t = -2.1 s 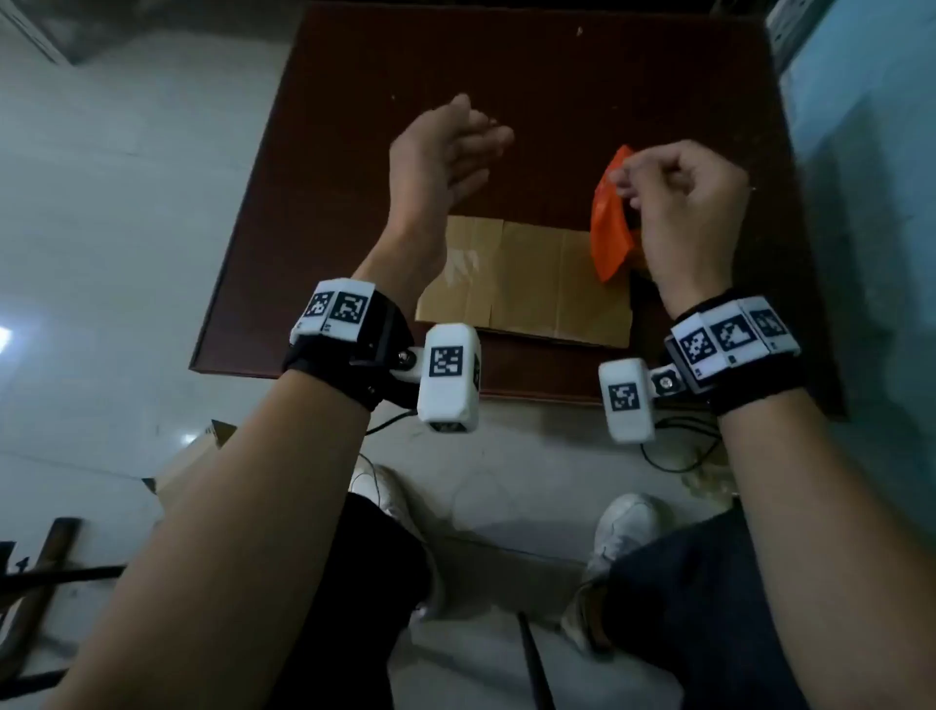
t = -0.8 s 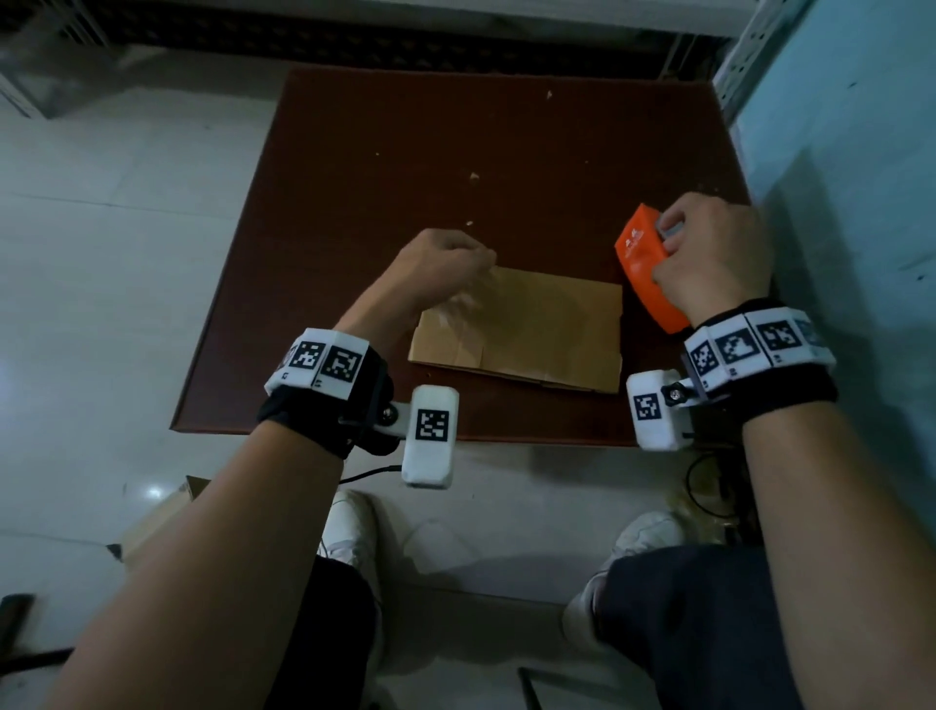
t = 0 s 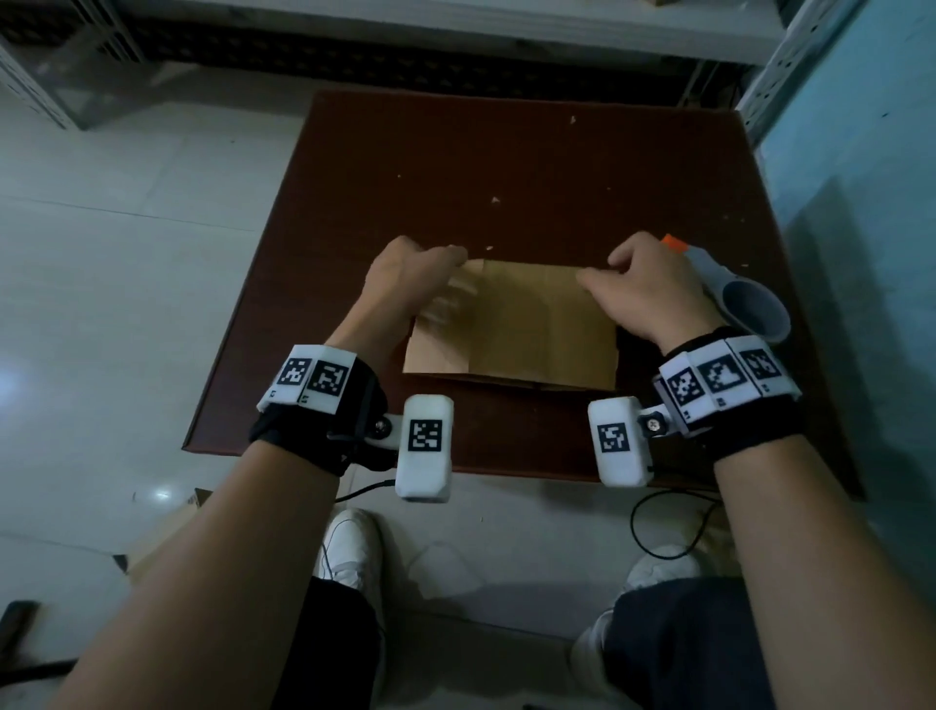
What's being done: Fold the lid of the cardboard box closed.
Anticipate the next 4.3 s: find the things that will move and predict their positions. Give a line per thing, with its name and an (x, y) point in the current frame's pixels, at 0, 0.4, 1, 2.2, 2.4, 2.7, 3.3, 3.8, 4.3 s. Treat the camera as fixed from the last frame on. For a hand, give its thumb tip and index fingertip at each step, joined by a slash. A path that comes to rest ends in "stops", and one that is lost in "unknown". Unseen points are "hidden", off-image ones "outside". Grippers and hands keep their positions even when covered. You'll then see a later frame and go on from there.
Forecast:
brown cardboard box: (515, 324) (524, 269) (528, 265) (528, 274) stops
left hand: (468, 240)/(435, 260) (447, 181)/(446, 205) (458, 207)/(453, 175) (446, 264)/(492, 228) (454, 269)/(501, 220) (466, 280)/(513, 207) (471, 282)/(508, 204) (473, 286)/(519, 212) (471, 294)/(522, 216)
right hand: (581, 267)/(610, 256) (603, 201)/(608, 180) (599, 211)/(621, 185) (597, 221)/(615, 204) (595, 223)/(617, 203) (596, 225)/(615, 209) (596, 239)/(576, 204) (579, 231)/(554, 212) (590, 228)/(556, 216)

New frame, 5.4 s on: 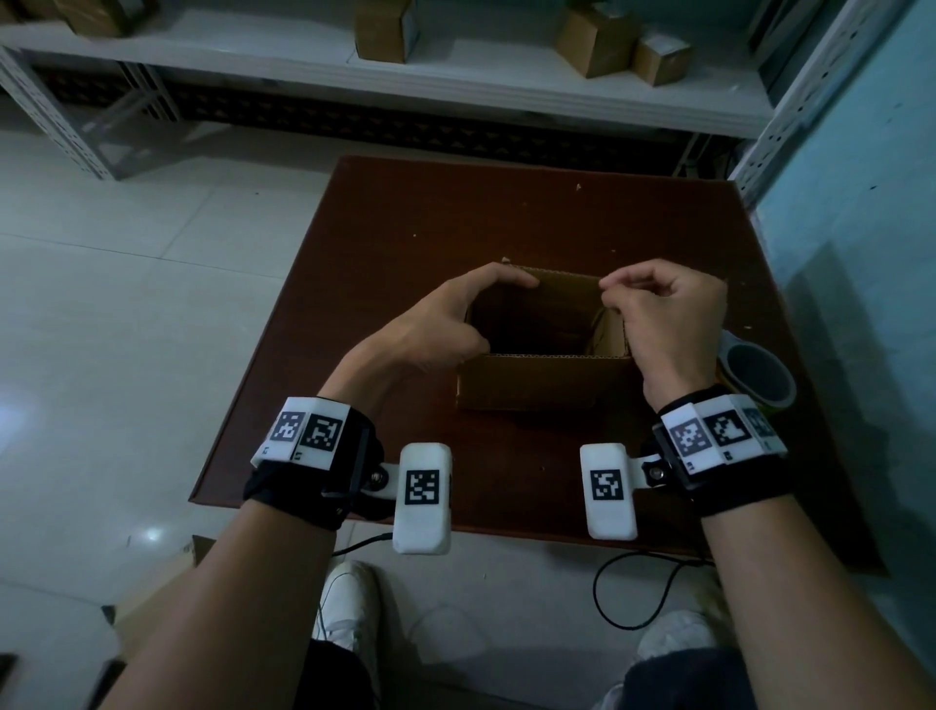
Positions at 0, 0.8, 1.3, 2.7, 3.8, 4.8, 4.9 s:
left hand: (483, 354)/(532, 286) (505, 315)/(544, 293) (495, 353)/(545, 305) (485, 355)/(539, 311) (531, 318)/(512, 276) (527, 329)/(510, 300) (523, 330)/(508, 297)
right hand: (606, 290)/(600, 280) (623, 290)/(596, 280) (620, 294)/(596, 279) (586, 327)/(592, 317) (599, 334)/(601, 313) (615, 326)/(594, 318) (615, 336)/(591, 318)

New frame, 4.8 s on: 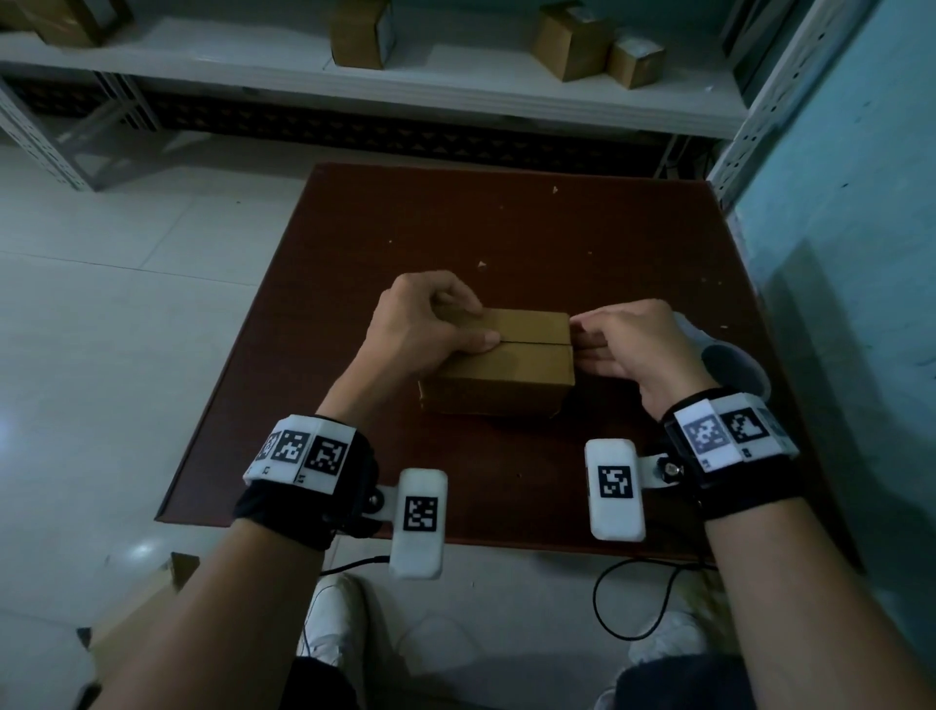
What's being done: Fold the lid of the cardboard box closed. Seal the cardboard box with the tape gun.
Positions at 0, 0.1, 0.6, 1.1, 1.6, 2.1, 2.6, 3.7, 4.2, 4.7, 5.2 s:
brown cardboard box: (497, 360) (498, 360) (496, 372) (495, 371) (496, 373) (496, 375) (531, 380) (533, 397) stops
orange tape gun: (722, 362) (722, 362) (722, 362) (682, 378) (675, 365) (668, 344) (580, 264) (549, 312) (542, 315) (504, 320) (506, 322)
left hand: (497, 333)/(481, 305) (495, 335)/(480, 302) (482, 343)/(488, 326) (487, 342)/(485, 324) (497, 347)/(484, 326) (502, 346)/(483, 325) (540, 355)/(515, 333) (427, 249)/(460, 313) (443, 318)/(456, 316) (419, 357)/(435, 354) (418, 365)/(435, 363)
right hand: (587, 328)/(565, 321) (587, 338)/(562, 321) (591, 351)/(565, 343) (627, 322)/(618, 328) (636, 380)/(699, 353) (663, 349)/(683, 341) (628, 241)/(607, 227) (589, 281)/(578, 264) (580, 284)/(567, 267) (516, 348)/(534, 288) (537, 351)/(546, 315)

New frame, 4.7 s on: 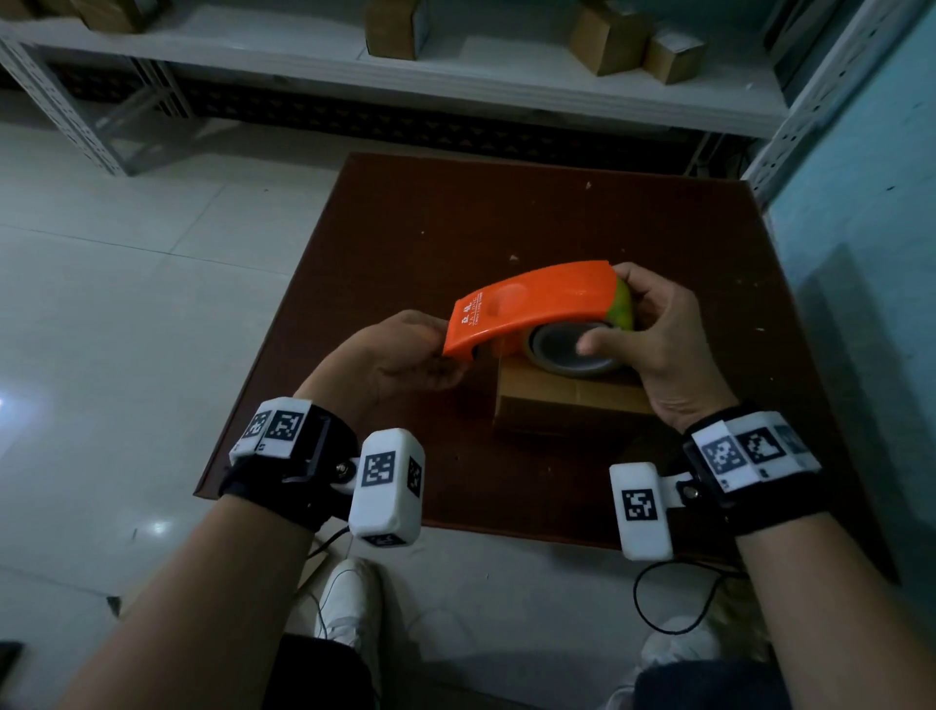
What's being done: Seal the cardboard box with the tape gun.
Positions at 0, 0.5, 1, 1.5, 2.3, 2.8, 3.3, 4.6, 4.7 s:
orange tape gun: (548, 313) (545, 316) (546, 318) (544, 323) (552, 324) (575, 316) stops
left hand: (454, 347)/(471, 346) (451, 356)/(470, 354) (442, 367)/(468, 365) (454, 371)/(477, 372) (456, 360)/(483, 366) (452, 375)/(462, 370) (488, 382)/(485, 379) (493, 380)/(468, 364) (494, 379)/(469, 367)
right hand: (562, 341)/(578, 282) (575, 346)/(585, 310) (579, 344)/(583, 313) (565, 347)/(580, 311) (574, 344)/(589, 310) (611, 333)/(619, 300) (606, 333)/(615, 301) (609, 335)/(605, 310) (609, 336)/(604, 309)

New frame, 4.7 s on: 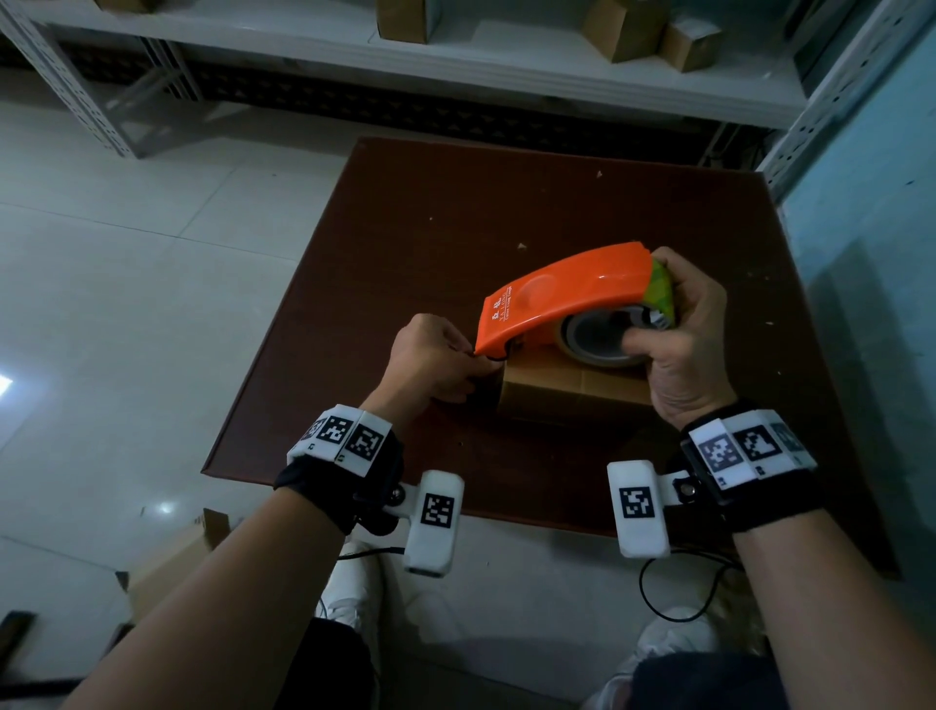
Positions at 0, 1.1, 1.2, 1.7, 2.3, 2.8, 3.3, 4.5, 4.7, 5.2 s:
orange tape gun: (579, 303) (576, 303) (576, 303) (577, 303) (576, 299) (581, 303) (598, 305) (634, 303) stops
left hand: (499, 366)/(474, 354) (483, 358)/(490, 366) (484, 352)/(488, 349) (504, 389)/(529, 361) (570, 375)/(561, 319) (567, 393)/(560, 320) (572, 390)/(548, 302) (574, 389)/(549, 310) (576, 385)/(551, 310) (529, 315)/(548, 304)
right hand: (616, 324)/(612, 297) (610, 329)/(608, 302) (609, 329)/(607, 303) (616, 326)/(609, 297) (615, 319)/(610, 294) (616, 318)/(617, 288) (633, 322)/(637, 300) (673, 318)/(677, 297) (668, 314)/(674, 293) (665, 310)/(675, 293)

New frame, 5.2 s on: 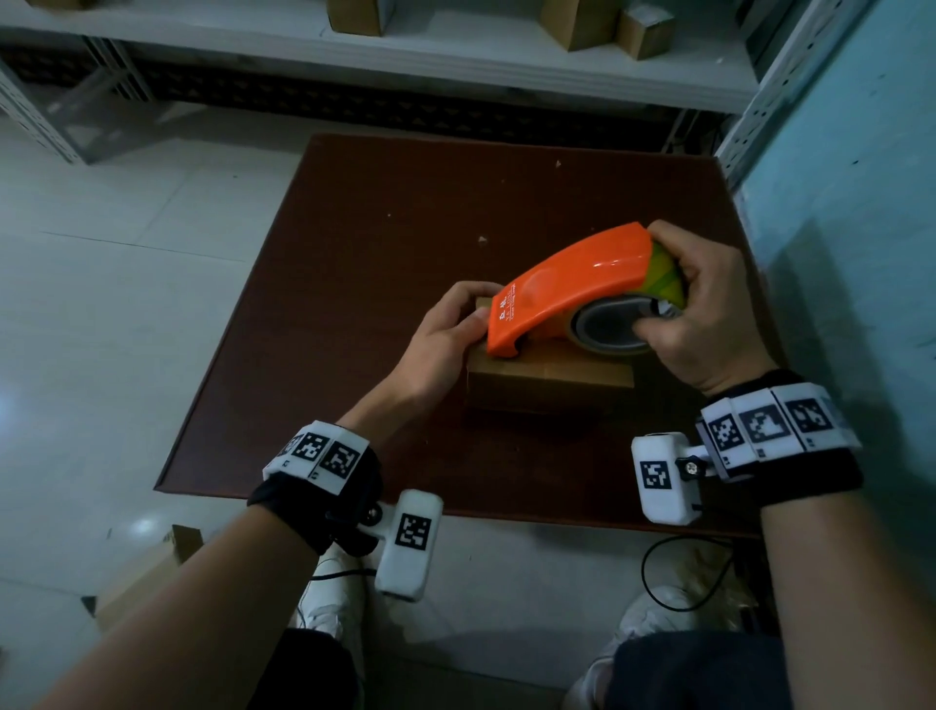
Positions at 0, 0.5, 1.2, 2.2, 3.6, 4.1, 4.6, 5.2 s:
brown cardboard box: (551, 365) (556, 362) (559, 361) (557, 358) (563, 363) (521, 361) stops
orange tape gun: (588, 287) (589, 275) (592, 280) (624, 276) (624, 280) (580, 282) stops
left hand: (484, 308)/(504, 296) (486, 301)/(507, 294) (487, 302)/(506, 294) (491, 304)/(509, 290) (515, 309)/(526, 288) (482, 306)/(488, 298) (476, 270)/(485, 314) (478, 271)/(486, 313)
right hand: (613, 297)/(624, 278) (618, 291)/(648, 232) (644, 284)/(646, 248) (675, 272)/(677, 233) (664, 266)/(673, 220) (617, 275)/(628, 229) (624, 274)/(630, 232) (626, 277)/(637, 230)

